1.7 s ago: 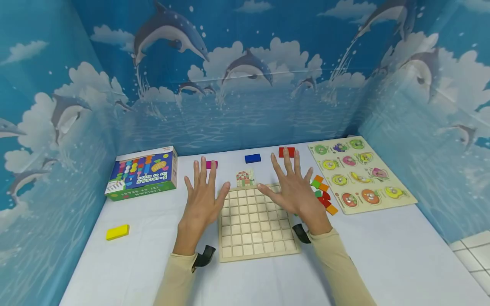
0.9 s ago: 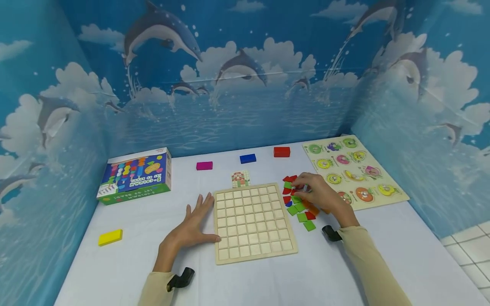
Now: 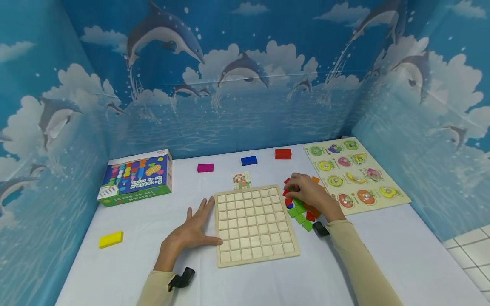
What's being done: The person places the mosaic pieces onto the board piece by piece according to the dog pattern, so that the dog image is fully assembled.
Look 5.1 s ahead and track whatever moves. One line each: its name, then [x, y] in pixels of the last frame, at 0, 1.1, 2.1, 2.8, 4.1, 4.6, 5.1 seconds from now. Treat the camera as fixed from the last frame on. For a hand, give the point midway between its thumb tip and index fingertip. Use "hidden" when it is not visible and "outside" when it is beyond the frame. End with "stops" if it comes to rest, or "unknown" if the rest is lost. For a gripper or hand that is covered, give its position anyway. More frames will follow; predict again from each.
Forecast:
red quarter-circle tile: [286, 193] [246, 199] [230, 198] stops
orange square tile: hidden [305, 198] [305, 198] [305, 198] [306, 198] [307, 199] [291, 198]
right hand: [292, 194] [252, 193] [237, 194] [256, 180] [313, 197] [314, 198] [298, 196]

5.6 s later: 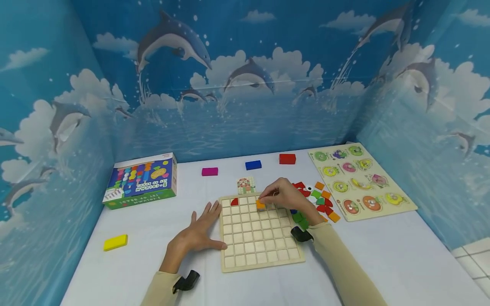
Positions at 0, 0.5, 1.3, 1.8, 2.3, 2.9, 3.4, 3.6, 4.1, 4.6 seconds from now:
orange square tile: [261, 205] [243, 200] stops
right hand: [268, 201] [250, 195] [250, 198] [259, 191] [292, 184] [297, 185] [298, 190] [299, 190] stops

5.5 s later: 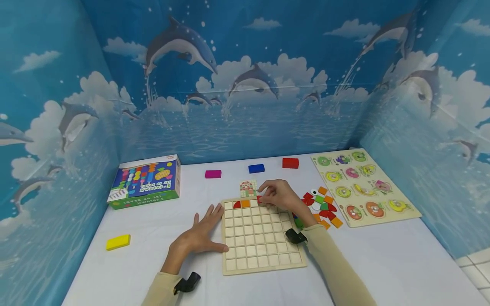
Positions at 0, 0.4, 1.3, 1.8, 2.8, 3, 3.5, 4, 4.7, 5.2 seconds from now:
red quarter-circle tile: [308, 196] [308, 196] [308, 196] [308, 196] [308, 196] [308, 196] [306, 195] [307, 193] [289, 191] [241, 210]
right hand: [267, 197] [263, 200] [263, 203] [265, 199] [318, 190] [322, 191] [313, 195] [315, 195] [295, 194] [247, 213]

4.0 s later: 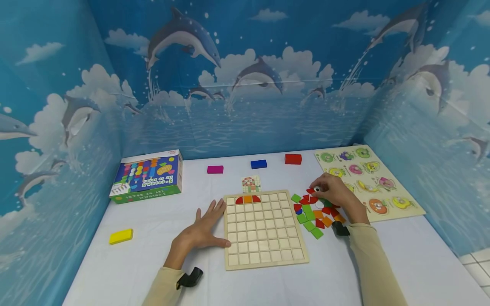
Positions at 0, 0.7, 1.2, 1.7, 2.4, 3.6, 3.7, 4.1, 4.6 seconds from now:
red quarter-circle tile: [311, 190] [292, 187] [244, 207] [233, 210] stops
right hand: [318, 192] [298, 191] [250, 210] [239, 206] [237, 208] [323, 192] stops

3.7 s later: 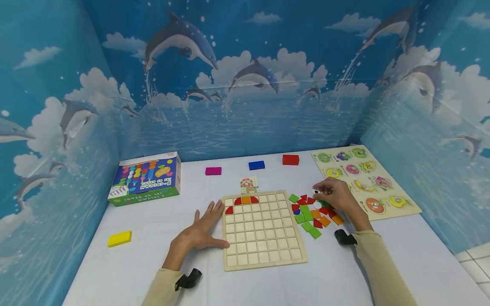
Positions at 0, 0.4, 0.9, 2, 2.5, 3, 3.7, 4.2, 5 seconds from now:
white round eye tile: [316, 192] [316, 190] [316, 191] [276, 193] [242, 207] [238, 209] stops
right hand: [321, 192] [322, 190] [322, 192] [283, 190] [249, 203] [244, 206] [241, 207] [247, 203] [312, 195]

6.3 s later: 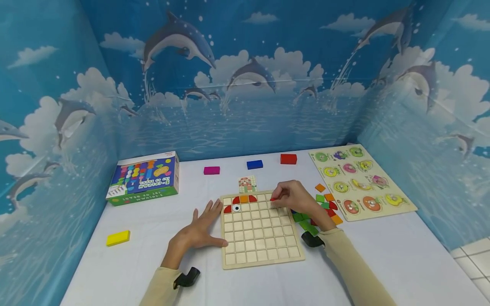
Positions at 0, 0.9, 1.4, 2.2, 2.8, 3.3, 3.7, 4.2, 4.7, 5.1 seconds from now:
red triangle tile: [274, 200] [248, 208] stops
white round tile: [315, 204] [315, 204] [315, 204] [315, 204] [315, 204] [315, 204] [315, 204] [316, 203] [313, 199] [291, 208]
right hand: [280, 203] [253, 211] [254, 210] [254, 209] [273, 200] [318, 203] [323, 205] [324, 206] [320, 201] [300, 209]

